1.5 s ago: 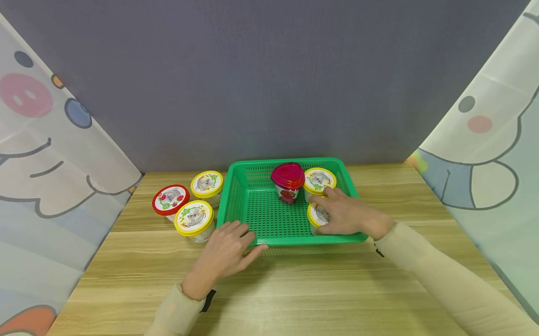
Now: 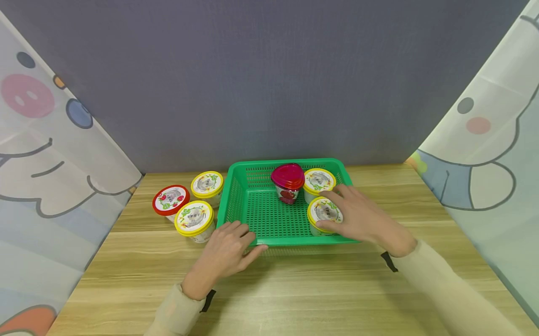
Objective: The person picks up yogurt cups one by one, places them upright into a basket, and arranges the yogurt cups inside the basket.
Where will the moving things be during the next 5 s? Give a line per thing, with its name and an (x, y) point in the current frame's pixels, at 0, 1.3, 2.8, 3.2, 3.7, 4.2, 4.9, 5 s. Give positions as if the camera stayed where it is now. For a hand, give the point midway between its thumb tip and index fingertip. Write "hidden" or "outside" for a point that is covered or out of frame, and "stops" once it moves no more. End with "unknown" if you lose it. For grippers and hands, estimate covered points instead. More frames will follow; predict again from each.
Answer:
left hand: (256, 252) (256, 252) (239, 219) (216, 204) (208, 202) (208, 209) (208, 214) (209, 215)
right hand: (320, 213) (329, 248) stops

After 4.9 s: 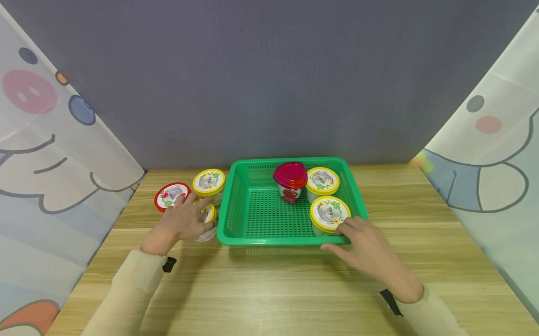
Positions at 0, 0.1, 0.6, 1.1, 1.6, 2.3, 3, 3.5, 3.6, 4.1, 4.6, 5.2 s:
yellow-lidded yogurt cup: (198, 219) (198, 220) (198, 219) (198, 219) (195, 213) (193, 196) (205, 188) (224, 185) (227, 185) (244, 189) (262, 196) (279, 204)
left hand: (210, 212) (210, 213) (210, 214) (209, 214) (203, 205) (201, 187) (215, 178) (232, 179) (235, 180) (255, 183) (275, 191) (293, 201)

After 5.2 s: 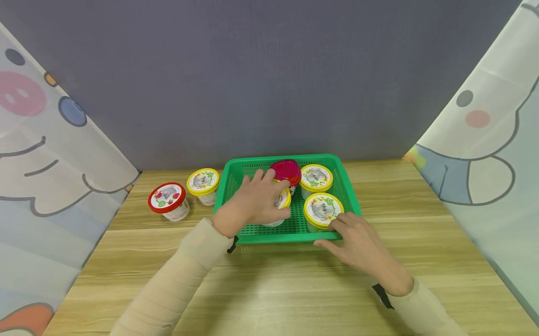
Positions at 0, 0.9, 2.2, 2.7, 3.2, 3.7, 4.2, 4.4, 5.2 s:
yellow-lidded yogurt cup: (272, 202) (282, 206) (286, 214) stops
left hand: (286, 199) (300, 202) (305, 212) (306, 214) (307, 202) (292, 187) (273, 179) (264, 174) (233, 158)

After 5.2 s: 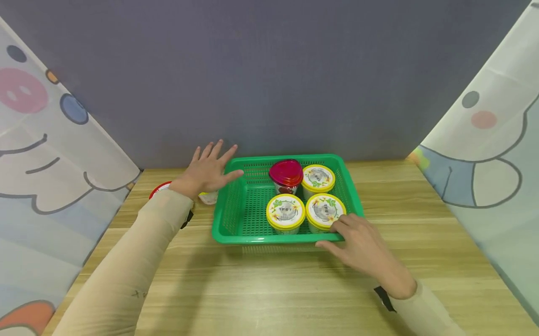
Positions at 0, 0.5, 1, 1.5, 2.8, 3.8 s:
yellow-lidded yogurt cup: (205, 187) (205, 187) (205, 187) (207, 186) (204, 181) (201, 165)
left hand: (235, 158) (221, 157) (214, 167) (216, 172) (213, 172) (211, 154)

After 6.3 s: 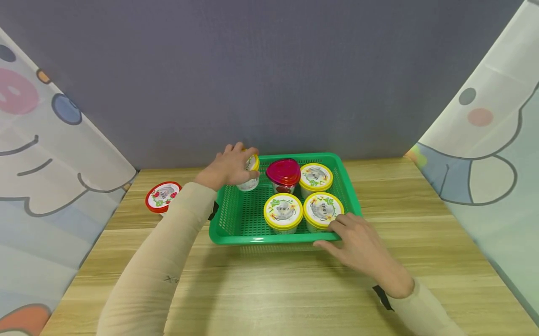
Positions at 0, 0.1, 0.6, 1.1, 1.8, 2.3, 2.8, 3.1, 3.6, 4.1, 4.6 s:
yellow-lidded yogurt cup: hidden (245, 171) (248, 175) (249, 178) (251, 185) stops

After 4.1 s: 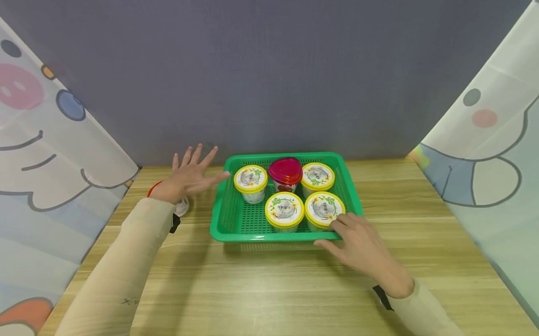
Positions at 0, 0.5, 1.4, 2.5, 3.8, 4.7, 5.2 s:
red-rimmed white yogurt cup: (169, 199) (169, 199) (170, 199) (176, 195) (188, 184) (206, 175) (220, 176)
left hand: (218, 159) (193, 167) (177, 187) (184, 184) (195, 176) (213, 168) (230, 171)

